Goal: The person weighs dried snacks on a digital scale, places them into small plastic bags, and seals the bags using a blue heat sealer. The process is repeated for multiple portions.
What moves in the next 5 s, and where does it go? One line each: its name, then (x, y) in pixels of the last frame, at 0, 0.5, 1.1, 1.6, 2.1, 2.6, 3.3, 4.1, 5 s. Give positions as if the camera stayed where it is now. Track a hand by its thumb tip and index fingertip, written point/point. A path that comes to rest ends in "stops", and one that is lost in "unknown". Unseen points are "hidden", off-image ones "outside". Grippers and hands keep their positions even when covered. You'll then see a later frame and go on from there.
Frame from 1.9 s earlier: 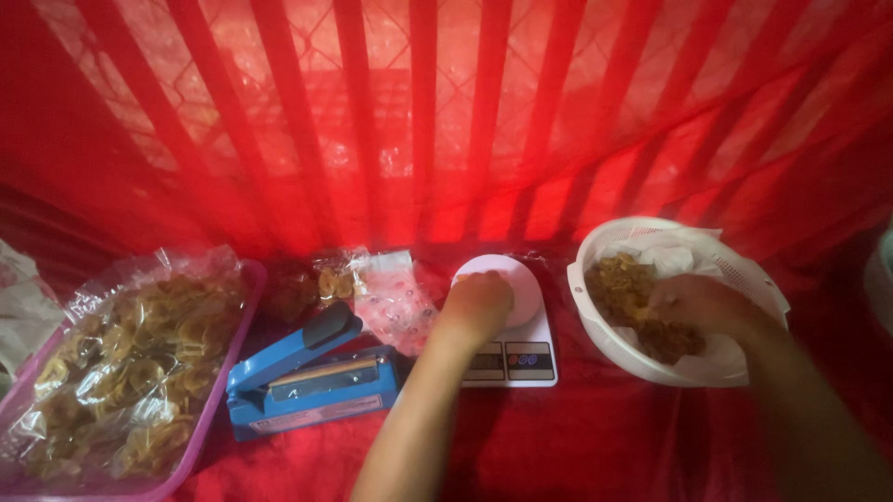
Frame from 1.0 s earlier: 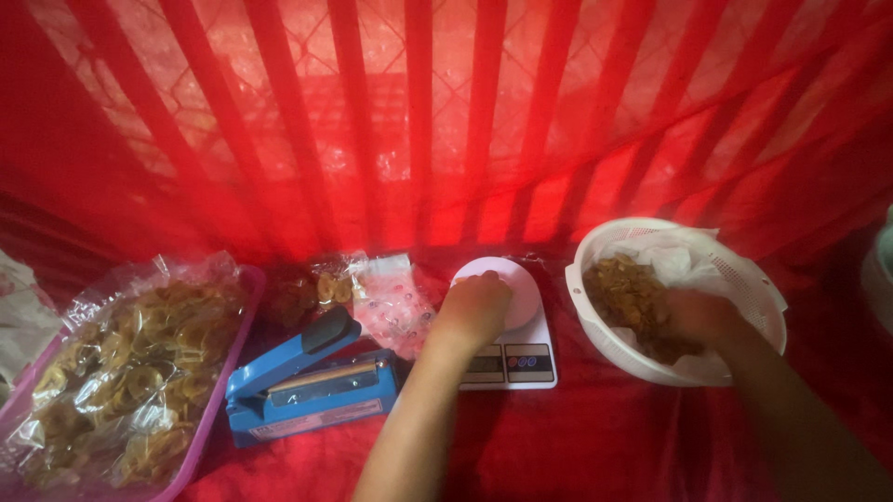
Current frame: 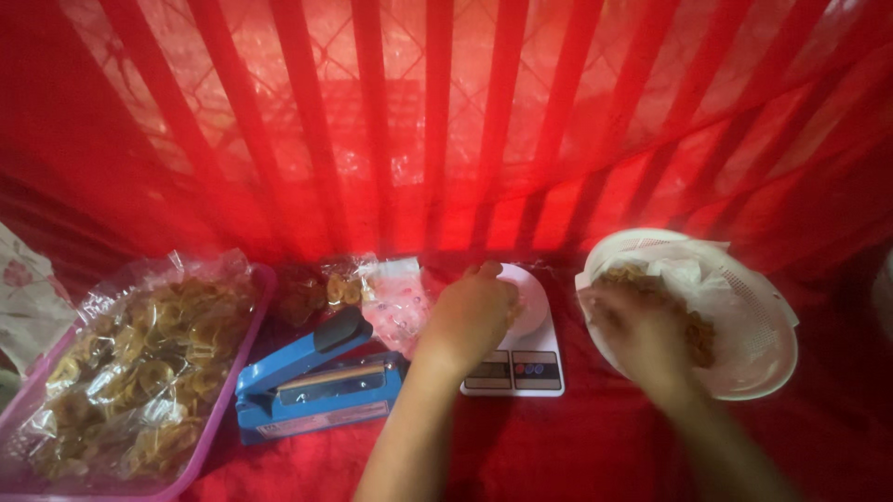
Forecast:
small clear bag of snacks: (518, 307) (533, 317) (520, 305) (510, 309) (533, 310) (543, 306) (520, 314) (526, 253) (529, 258)
left hand: (513, 309)/(507, 308) (510, 313)/(525, 311) (497, 306)/(495, 298) (474, 296)/(477, 294) (507, 312)/(528, 302) (514, 305)/(512, 302) (497, 303)/(485, 301) (500, 226)/(481, 186) (509, 225)/(521, 233)
right hand: (588, 309)/(586, 296) (565, 358)/(552, 335) (548, 323)/(546, 314) (555, 297)/(555, 294) (563, 300)/(567, 308) (578, 289)/(570, 286) (562, 307)/(564, 304) (549, 234)/(548, 210) (558, 235)/(550, 230)

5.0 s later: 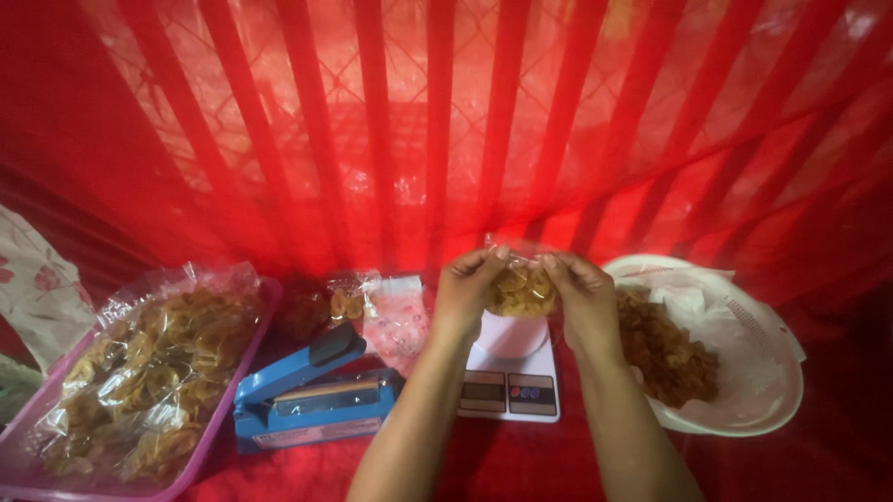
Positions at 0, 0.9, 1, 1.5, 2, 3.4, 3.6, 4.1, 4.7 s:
small clear bag of snacks: (520, 283) (532, 278) (530, 281) (530, 288) (524, 290) (321, 389) (335, 381) (325, 400) (327, 401)
left hand: (502, 250)/(513, 259) (506, 251)/(525, 259) (507, 253)/(525, 257) (501, 256)/(514, 261) (500, 250)/(510, 260) (316, 419)/(302, 389) (302, 413)/(311, 390) (318, 415)/(313, 399) (314, 409)/(308, 398)
right hand: (550, 261)/(542, 257) (572, 257)/(556, 257) (567, 258)/(556, 256) (571, 253)/(554, 265) (561, 258)/(547, 262) (339, 404)/(323, 400) (346, 409)/(322, 403) (344, 424)/(315, 395) (350, 417)/(319, 395)

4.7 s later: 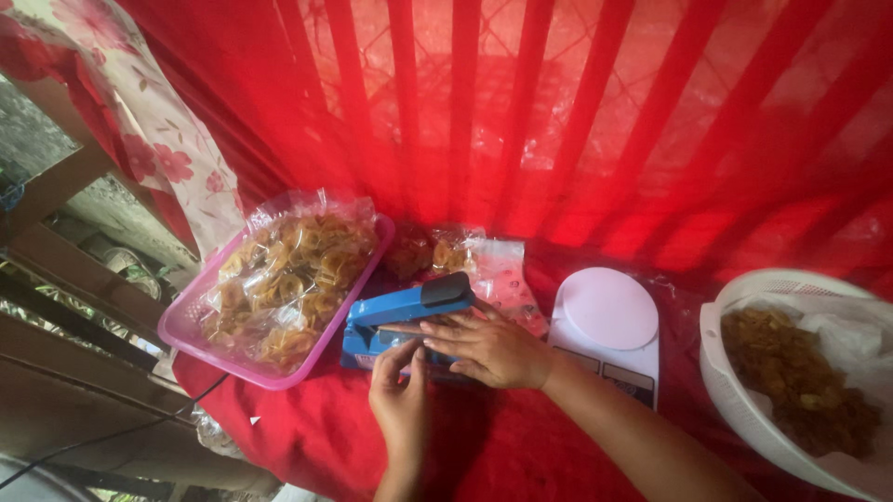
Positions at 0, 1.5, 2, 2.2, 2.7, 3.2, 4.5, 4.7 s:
small clear bag of snacks: (433, 349) (431, 343) (440, 343) (434, 343) (428, 345) (438, 332) (430, 304) (431, 301)
blue heat sealer: (406, 328) (406, 328) (406, 328) (406, 328) (406, 328) (406, 328) (415, 344) (416, 342)
right hand: (451, 370)/(426, 341) (441, 358)/(411, 325) (448, 335)/(425, 311) (449, 351)/(422, 327) (438, 350)/(413, 323) (472, 307)/(444, 268) (475, 338)/(459, 324) (477, 336)/(461, 322)

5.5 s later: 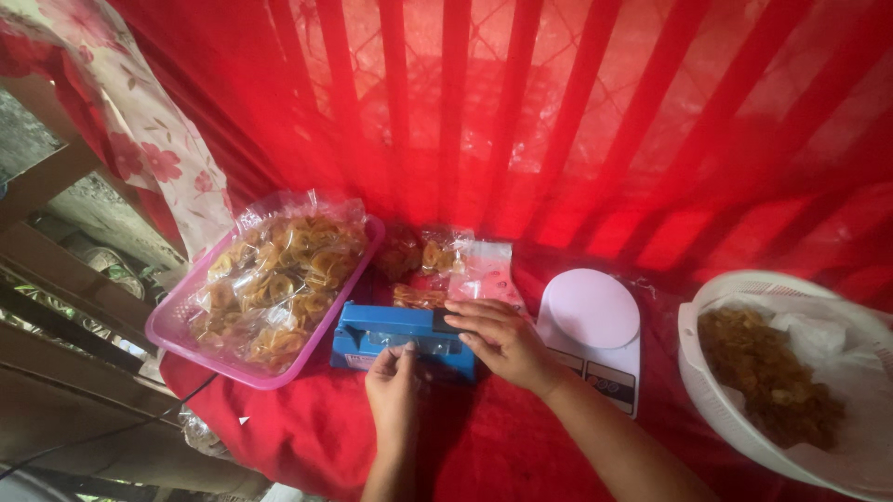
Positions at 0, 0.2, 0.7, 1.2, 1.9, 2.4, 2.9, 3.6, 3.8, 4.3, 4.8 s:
small clear bag of snacks: (420, 298) (419, 298) (422, 328) (414, 305) (418, 302) (417, 303) (418, 304) (418, 324) (461, 336) (589, 293) (624, 277)
left hand: (407, 344)/(414, 354) (408, 344)/(414, 355) (401, 335)/(407, 348) (406, 337)/(413, 353) (406, 340)/(416, 350) (412, 340)/(417, 349) (414, 343)/(420, 350) (415, 329)/(422, 337) (443, 322)/(455, 326) (558, 252)/(557, 252) (617, 276)/(621, 260)
right hand: (462, 338)/(448, 319) (463, 340)/(447, 320) (445, 316)/(427, 301) (456, 332)/(435, 316) (456, 338)/(446, 321) (455, 335)/(445, 322) (456, 336)/(446, 322) (440, 309)/(427, 282) (497, 322)/(483, 268) (585, 316)/(585, 291) (627, 282)/(617, 268)

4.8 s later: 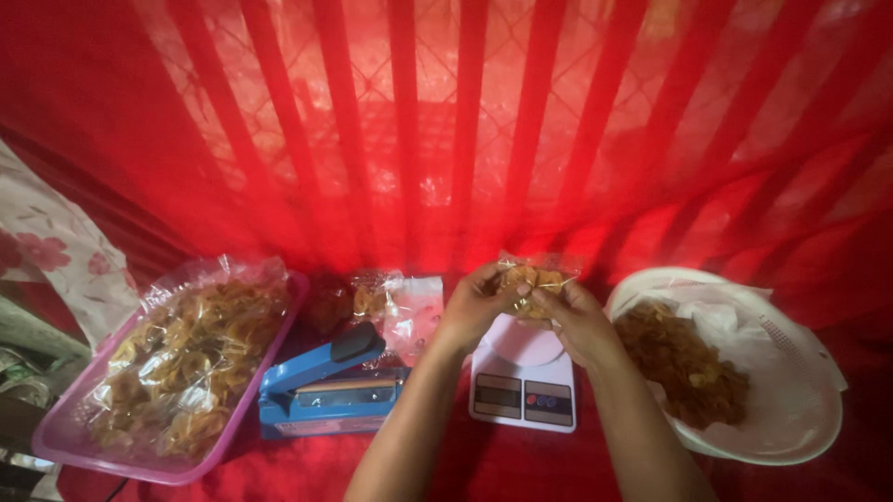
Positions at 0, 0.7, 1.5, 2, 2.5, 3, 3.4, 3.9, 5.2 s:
small clear bag of snacks: (534, 286) (275, 271) (220, 302) stops
small clear plastic bag: hidden hidden hidden hidden hidden (579, 280) (553, 276) (556, 288) (545, 285)
left hand: (524, 287)/(527, 271) (241, 275)/(254, 270) (403, 310)/(408, 295) (508, 298)/(515, 278) (488, 255)/(482, 239) (535, 272)/(545, 272) (543, 280)/(537, 283) (545, 279)/(552, 283) (544, 280)/(549, 276)
right hand: (537, 290)/(528, 278) (528, 309)/(511, 280) (509, 339)/(497, 322) (436, 366)/(433, 339) (530, 312)/(517, 306) (629, 268)/(621, 259) (581, 283)/(599, 263) (586, 274)/(595, 266) (548, 292)/(552, 256)

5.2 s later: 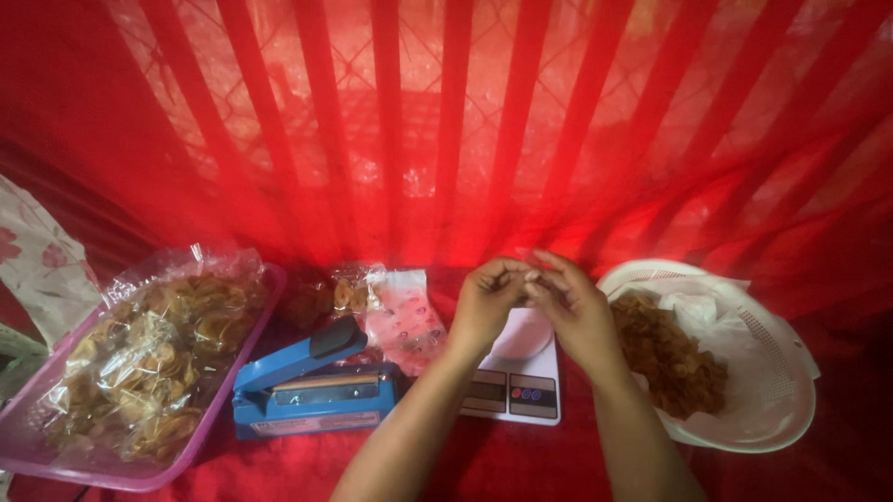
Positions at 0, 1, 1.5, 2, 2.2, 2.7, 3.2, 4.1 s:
small clear plastic bag: (530, 282) (521, 249) (526, 274) (539, 299) (538, 304) (544, 303) (531, 304) (536, 309)
dried snack piece: hidden hidden hidden (668, 316) (586, 287) (559, 295) hidden hidden
left hand: (529, 277)/(534, 273) (530, 298)/(537, 287) (524, 297)/(538, 276) (521, 302)/(543, 282) stops
right hand: (533, 289)/(537, 253) (550, 291)/(541, 274) (651, 308)/(647, 301) (663, 312)/(668, 314) (600, 299)/(604, 299) (569, 298)/(566, 282) (641, 359)/(640, 351) (642, 351)/(644, 356)

